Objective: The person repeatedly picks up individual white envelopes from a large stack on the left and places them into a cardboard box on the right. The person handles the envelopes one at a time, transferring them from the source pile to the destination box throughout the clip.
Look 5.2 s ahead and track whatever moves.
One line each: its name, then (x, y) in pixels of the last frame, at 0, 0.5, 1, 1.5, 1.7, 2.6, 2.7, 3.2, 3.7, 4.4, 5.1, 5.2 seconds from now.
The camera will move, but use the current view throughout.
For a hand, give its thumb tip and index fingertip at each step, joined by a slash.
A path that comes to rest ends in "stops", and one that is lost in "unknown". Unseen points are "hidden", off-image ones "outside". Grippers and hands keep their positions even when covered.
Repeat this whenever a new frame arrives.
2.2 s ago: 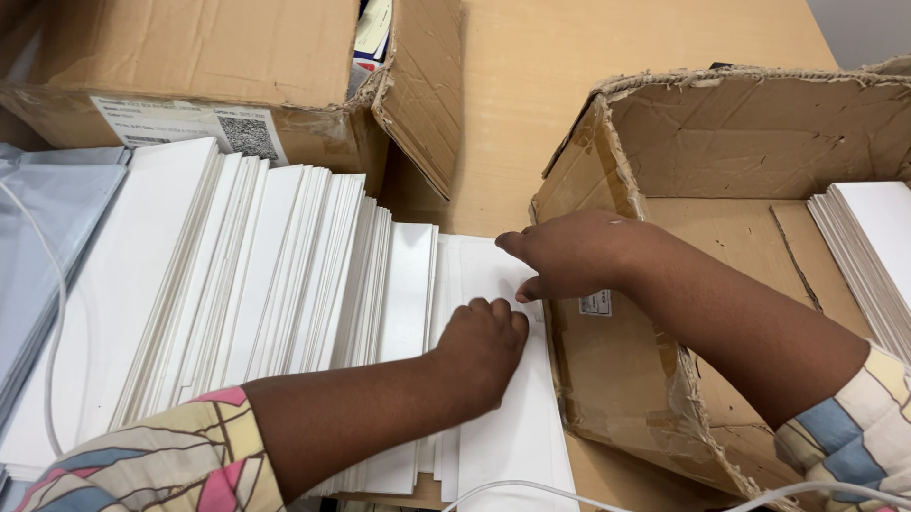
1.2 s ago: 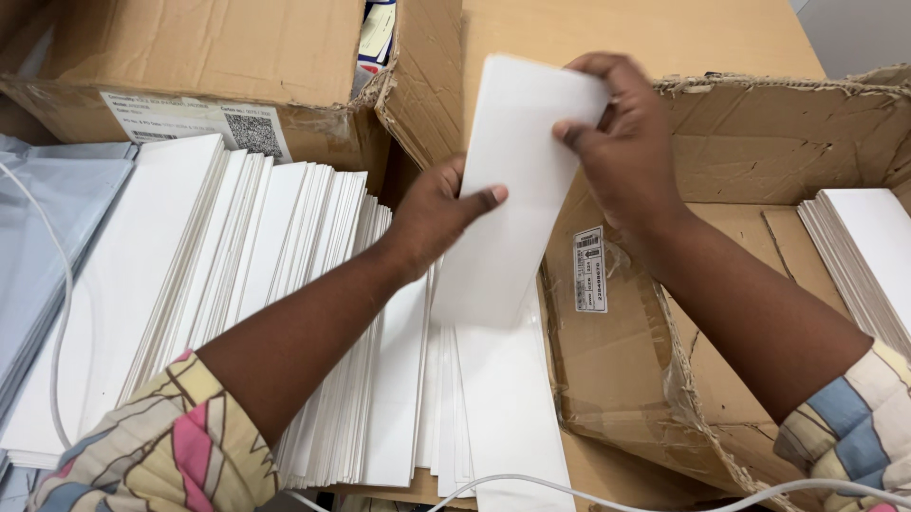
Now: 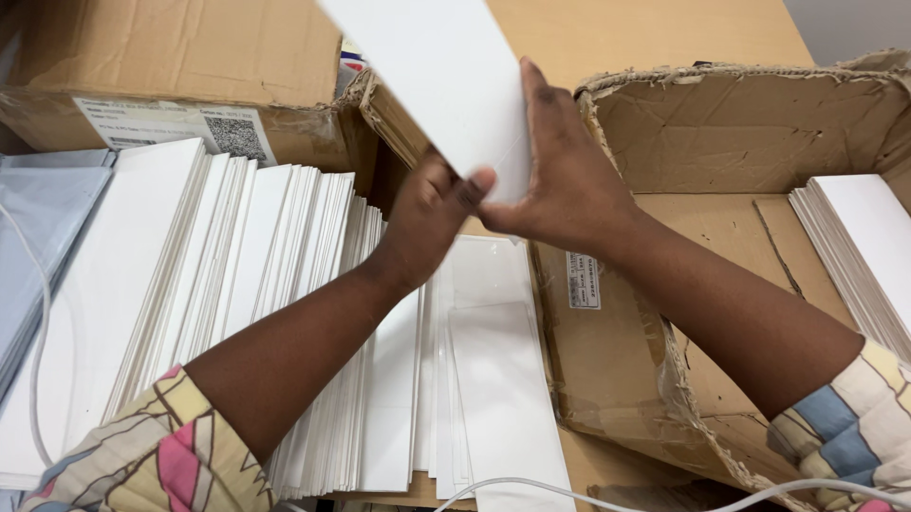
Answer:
thin bunch of white envelopes: (448, 71) (881, 94) outside outside (849, 237) stops
thin bunch of white envelopes: hidden hidden hidden hidden (532, 410) (517, 407) (515, 416) (496, 310) (495, 156) (420, 136) (858, 157) (904, 159)
left hand: (489, 168)/(496, 152) (572, 412)/(652, 326) (567, 393)/(644, 307) (570, 338)/(602, 241) (520, 317)/(508, 227) (519, 388)/(499, 336) (517, 385)/(495, 335) (482, 203)/(471, 180) (489, 172)/(497, 152) (382, 128)/(432, 103) (589, 399)/(639, 329) (584, 431)/(658, 395)
right hand: (478, 208)/(539, 59) (838, 196)/outside (906, 341)/outside (875, 343)/outside (838, 294)/(887, 239) (507, 251)/(516, 209) (511, 256)/(522, 213) (506, 256)/(513, 177) (526, 169)/(510, 138) (474, 284)/(516, 109) (714, 142)/(806, 52) (809, 165)/(895, 95)

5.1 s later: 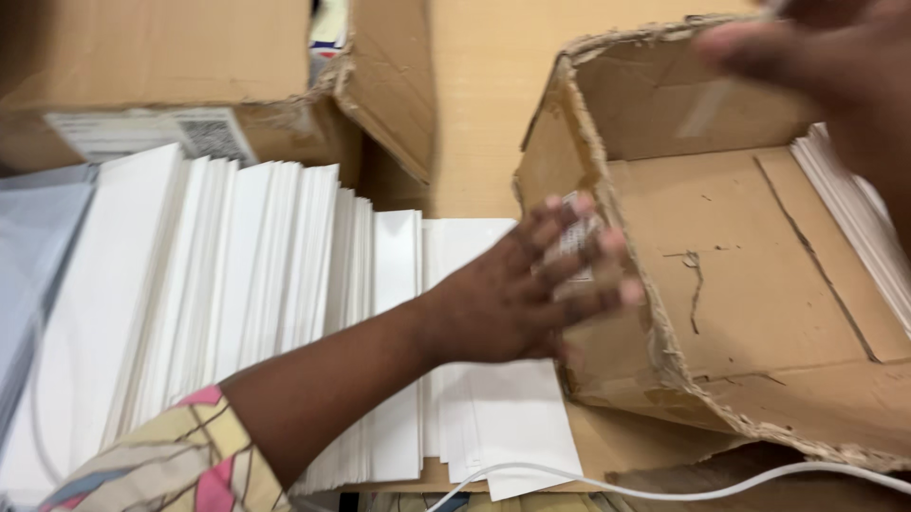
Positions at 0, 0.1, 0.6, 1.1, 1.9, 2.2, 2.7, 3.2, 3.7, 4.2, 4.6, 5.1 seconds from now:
thin bunch of white envelopes: (845, 83) (892, 81) (905, 186) (904, 201) (800, 141) stops
thin bunch of white envelopes: hidden hidden hidden hidden (506, 344) (505, 371) (505, 380) (479, 262) (474, 91) (443, 87) (434, 110) (457, 118)
left hand: (581, 363)/(624, 285) (579, 396)/(649, 351) (557, 372)/(641, 314) (561, 374)/(643, 315) (487, 304)/(468, 218) (496, 336)/(479, 242) (490, 363)/(480, 275) (468, 156)/(458, 125) (452, 127)/(461, 110) (445, 121)/(458, 146) (418, 110)/(428, 109) (458, 150)/(473, 117)
right hand: (691, 81)/outside (792, 100)/(879, 14) (882, 278)/outside (873, 285)/(904, 253) (602, 174)/(630, 118) (490, 234)/(511, 197) (498, 250)/(510, 207) (481, 183)/(484, 136) (509, 73)/(558, 11) (485, 163)/(514, 40) (463, 153)/(494, 27) (457, 221)/(503, 59)

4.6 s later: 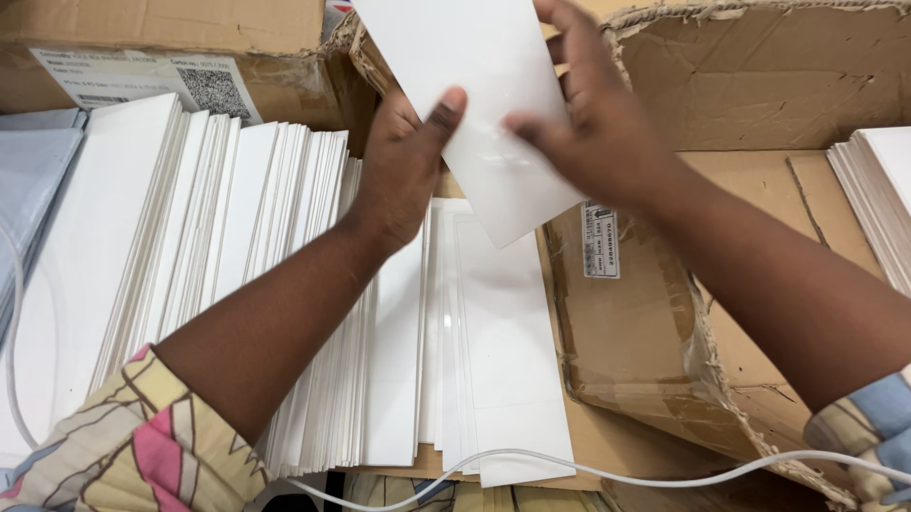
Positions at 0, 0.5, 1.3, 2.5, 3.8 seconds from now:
thin bunch of white envelopes: (470, 92) (495, 103) outside (886, 154) (886, 154)
left hand: (453, 91)/(460, 92) (491, 136)/(504, 104) (573, 220)/(570, 157) (486, 312)/(502, 224) (478, 314)/(482, 237)
right hand: (493, 140)/(538, 11) (479, 209)/(541, 46) (907, 203)/(910, 208) (832, 161)/(877, 98) (521, 236)/(523, 194)

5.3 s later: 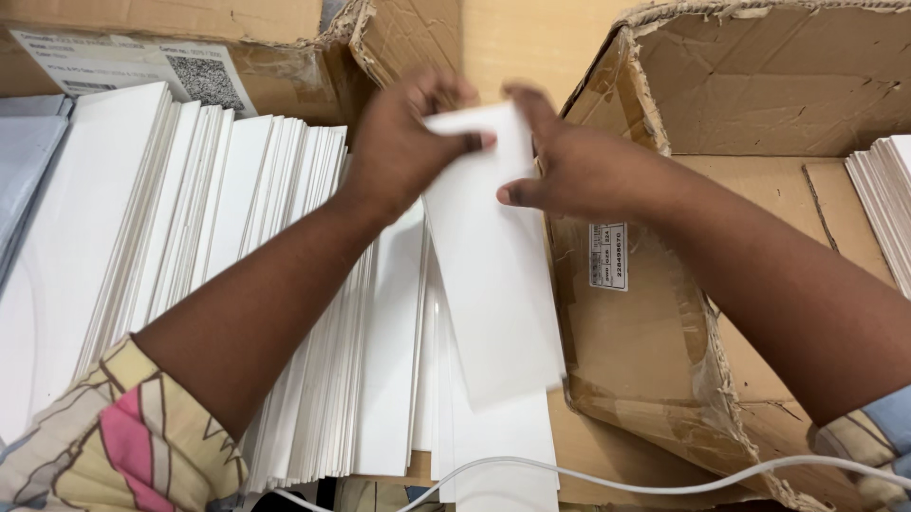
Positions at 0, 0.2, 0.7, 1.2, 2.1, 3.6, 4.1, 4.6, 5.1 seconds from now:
thin bunch of white envelopes: (491, 256) (481, 196) (499, 88) (453, 42) (552, 16) outside outside (910, 156) (910, 156)
left hand: (495, 146)/(477, 105) (466, 74)/(450, 34) (491, 112)/(503, 103) (454, 75)/(487, 65) (538, 168)/(519, 84) (548, 192)/(519, 114) (554, 202)/(526, 123) (487, 315)/(498, 228) (476, 319)/(489, 222)
right hand: (506, 179)/(515, 120) (520, 139)/(529, 55) (530, 116)/(530, 43) (476, 206)/(561, 31) (499, 138)/outside outside (890, 293)/outside (851, 226)/(906, 151) (546, 187)/(557, 154)

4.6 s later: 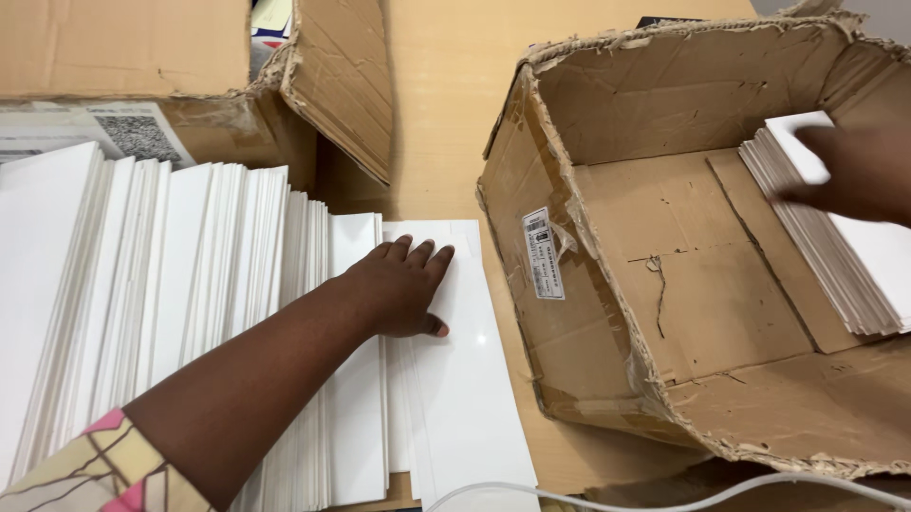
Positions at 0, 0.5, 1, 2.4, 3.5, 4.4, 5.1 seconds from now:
thin bunch of white envelopes: (463, 370) (464, 370) (461, 373) (432, 102) (391, 110) (861, 169) (852, 204)
worn open cardboard box: (715, 249) (715, 249) (715, 249) (715, 249) (715, 249) (715, 249) (736, 232)
left hand: (446, 333)/(448, 245) (436, 338)/(439, 239) (428, 343)/(430, 257) (414, 145)/(379, 70) (361, 125)/(364, 45) (537, 369)/(610, 280) (557, 322)/(612, 255)
right hand: (768, 203)/(805, 130) (482, 204)/(488, 171) (490, 301)/(476, 262) (465, 90)/(470, 15) (407, 233)/(459, 32) (846, 221)/(895, 170) (834, 254)/(869, 221)

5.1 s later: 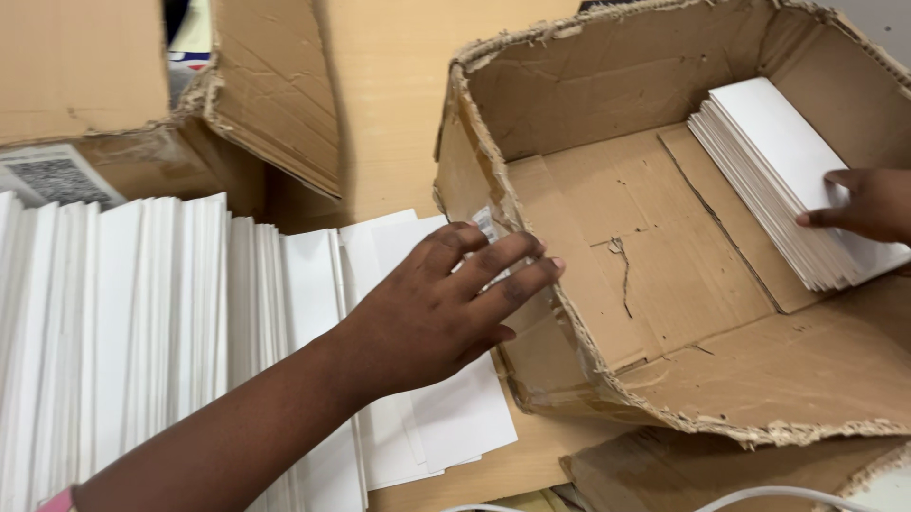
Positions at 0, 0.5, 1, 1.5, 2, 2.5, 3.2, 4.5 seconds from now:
thin bunch of white envelopes: (804, 174) (808, 181) (808, 181) (792, 173) (732, 172) stops
thin bunch of white envelopes: (448, 363) (448, 363) (448, 363) (448, 363) (448, 363) (448, 363) (429, 372) (350, 236)
worn open cardboard box: (680, 225) (677, 225) (679, 226) (685, 209) (657, 227) stops
left hand: (513, 336)/(555, 265) (504, 326)/(524, 274) (537, 355)/(523, 280) (540, 337)/(530, 268) (470, 241)/(437, 156) (424, 352)/(395, 233) (408, 327)/(387, 243) (374, 152)/(234, 40)
right hand: (793, 224)/(822, 187) (801, 216)/(830, 171) (792, 170)/(810, 126) (706, 131)/(718, 85) (698, 115)/(718, 64) (375, 243)/(371, 201) (390, 260)/(398, 227) (386, 126)/(378, 72)

